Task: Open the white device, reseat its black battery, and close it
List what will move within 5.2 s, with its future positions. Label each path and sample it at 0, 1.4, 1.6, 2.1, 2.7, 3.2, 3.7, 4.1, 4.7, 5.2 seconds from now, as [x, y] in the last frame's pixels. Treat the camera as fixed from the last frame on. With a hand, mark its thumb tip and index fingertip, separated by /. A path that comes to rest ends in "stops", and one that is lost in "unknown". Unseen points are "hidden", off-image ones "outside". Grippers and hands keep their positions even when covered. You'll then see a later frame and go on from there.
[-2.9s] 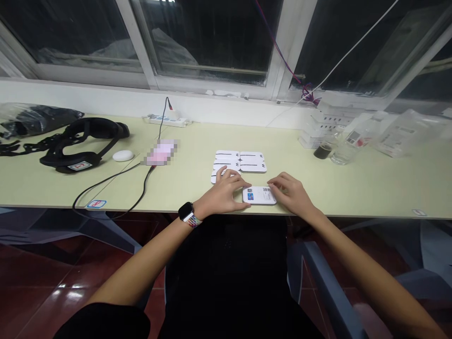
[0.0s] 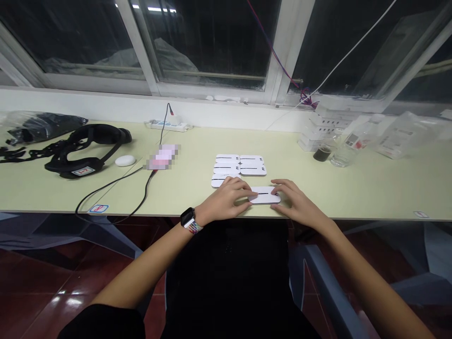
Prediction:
white device: [264, 194] [249, 153] [249, 153] [250, 158] stops
white device: [223, 181] [228, 181] [228, 182] [228, 181] [227, 181] [226, 182] [230, 191] [227, 194] stops
white device: [251, 159] [251, 162] [251, 163] [252, 170] stops
white device: [253, 170] [252, 171] [253, 172] [254, 181] stops
left hand: [253, 203]/[259, 198] [234, 184]/[233, 171] [235, 184]/[233, 171] [235, 184]/[234, 171] [235, 183]/[233, 171] [217, 174]/[224, 164] [231, 186]/[239, 181] [223, 205]/[230, 184] [226, 206]/[234, 190] [226, 206]/[233, 193]
right hand: [272, 206]/[269, 195] [242, 155]/[242, 151] [244, 157]/[243, 153] [246, 164]/[243, 159] [246, 165]/[244, 160] [232, 189]/[227, 184] [242, 196]/[236, 196] [237, 194]/[231, 190] [239, 201]/[235, 202] [241, 194]/[236, 200]

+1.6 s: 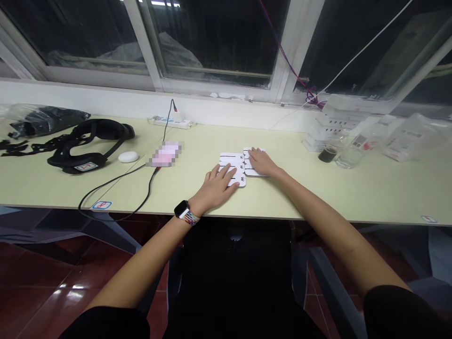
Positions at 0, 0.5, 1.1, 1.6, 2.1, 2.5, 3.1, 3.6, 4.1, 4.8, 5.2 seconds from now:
white device: [232, 181] [232, 180] [232, 180] [231, 181] [235, 190] [232, 193] [234, 195] [234, 195] [233, 195] [235, 196] [232, 193]
white device: [257, 171] [258, 181] stops
white back cover: hidden hidden hidden hidden hidden [232, 193] [233, 195] [232, 195] [233, 195] [237, 183] [264, 177]
left hand: [239, 183]/[237, 170] [239, 183]/[238, 170] [239, 183]/[237, 170] [221, 172]/[228, 162] [236, 185]/[244, 180] [227, 204]/[235, 183] [230, 205]/[238, 190] [230, 205]/[237, 192] [232, 204]/[237, 192] [235, 203]/[242, 170] [230, 204]/[234, 169]
right hand: [248, 156]/[246, 152] [250, 163]/[247, 158] [250, 164]/[247, 159] [236, 189]/[231, 183] [247, 196]/[241, 196] [241, 194]/[236, 190] [244, 200]/[239, 201] [245, 194]/[240, 199] [243, 204]/[235, 191] [254, 180]/[250, 183] [276, 179]/[272, 170]

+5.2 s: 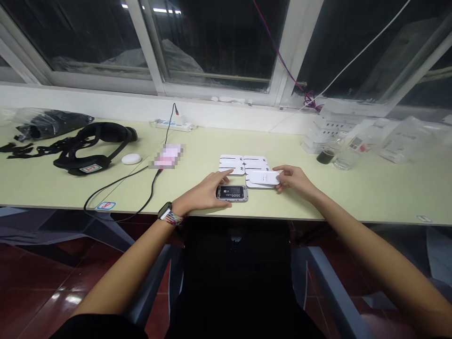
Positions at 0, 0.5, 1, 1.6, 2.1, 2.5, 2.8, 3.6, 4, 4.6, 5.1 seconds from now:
black battery: [232, 192] [231, 192] [231, 193] [233, 198] [234, 197] [244, 185] [251, 189] [257, 192] [257, 192] [257, 192] [251, 190]
left hand: [231, 205]/[234, 170] [223, 202]/[224, 170] [224, 202]/[225, 171] [224, 202]/[223, 169] [224, 201]/[224, 171] [224, 201]/[225, 170] [224, 201]/[224, 171] [224, 202]/[225, 173] stops
right hand: [276, 180]/[272, 171] [272, 180]/[267, 173] [238, 194]/[238, 198] [224, 196]/[228, 193] [224, 192]/[228, 188] [243, 188]/[248, 184] [258, 193]/[262, 183] [265, 198]/[265, 185] [265, 198]/[265, 185] [265, 198]/[265, 185] [259, 195]/[258, 181]

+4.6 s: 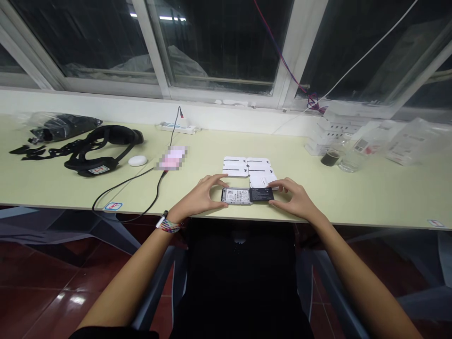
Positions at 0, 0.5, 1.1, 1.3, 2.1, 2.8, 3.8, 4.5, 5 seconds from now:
black battery: [261, 194] [255, 192] [233, 192] [237, 195] [237, 195] hidden hidden hidden hidden
white back cover: [263, 178] [263, 178] [263, 178] [263, 178] [263, 178] [242, 190] [235, 194] [235, 196] [236, 198]
left hand: [227, 205]/[229, 175] [228, 205]/[230, 176] [228, 205]/[226, 171] [228, 205]/[227, 172] [230, 205]/[232, 195] [228, 205]/[230, 177] [226, 205]/[231, 190] [227, 199]/[231, 192] [226, 203]/[226, 194]
right hand: [270, 200]/[269, 187] [263, 197]/[262, 183] [225, 201]/[222, 186] [229, 201]/[229, 198] [256, 201]/[247, 200] [252, 182]/[246, 185] [248, 202]/[241, 195] [247, 201]/[243, 197] [249, 199]/[242, 192]

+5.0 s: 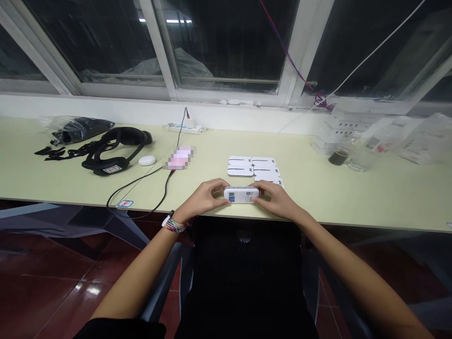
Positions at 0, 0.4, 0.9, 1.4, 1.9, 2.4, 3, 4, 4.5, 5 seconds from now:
white device: [242, 195] [243, 196] [243, 195] [238, 198] [239, 156] [241, 153] [242, 156] stops
white device: [240, 171] [240, 171] [240, 171] [240, 171] [240, 171] [240, 171] [243, 174] [244, 180] [243, 179] [240, 191]
white device: [240, 160] [240, 160] [240, 160] [240, 160] [240, 160] [240, 160] [243, 164] [244, 169] stops
left hand: [231, 201]/[231, 192] [233, 202]/[228, 200] [236, 196]/[240, 194] [239, 207]/[241, 193] [237, 163]/[240, 157] [244, 150]/[245, 149] [251, 165]/[252, 157] [253, 169]/[254, 162] [237, 152]/[240, 151] [240, 199]/[245, 190]
right hand: [254, 198]/[247, 190] [253, 201]/[257, 200] [254, 197]/[248, 197] [249, 210]/[240, 202] [279, 191]/[272, 188] [270, 177]/[266, 176] [259, 164]/[262, 158] [262, 163]/[263, 158] [248, 186]/[244, 183] [250, 194]/[242, 189]

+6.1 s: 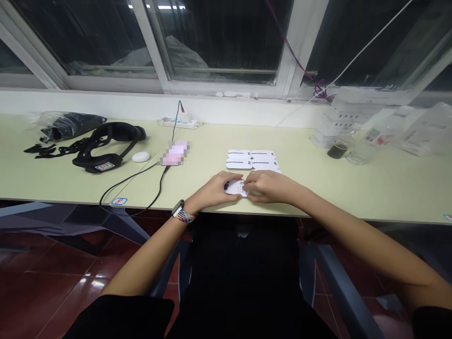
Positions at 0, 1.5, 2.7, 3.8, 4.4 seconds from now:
white back cover: [237, 187] [237, 190] [269, 171] stops
left hand: [240, 196]/[245, 177] [243, 203]/[244, 176] [236, 203]/[236, 172] [225, 199]/[226, 170] [226, 198]/[226, 171]
right hand: [249, 193]/[248, 195] [250, 195]/[249, 196] [282, 174]/[277, 165] [226, 191]/[229, 192] [226, 190]/[231, 186]

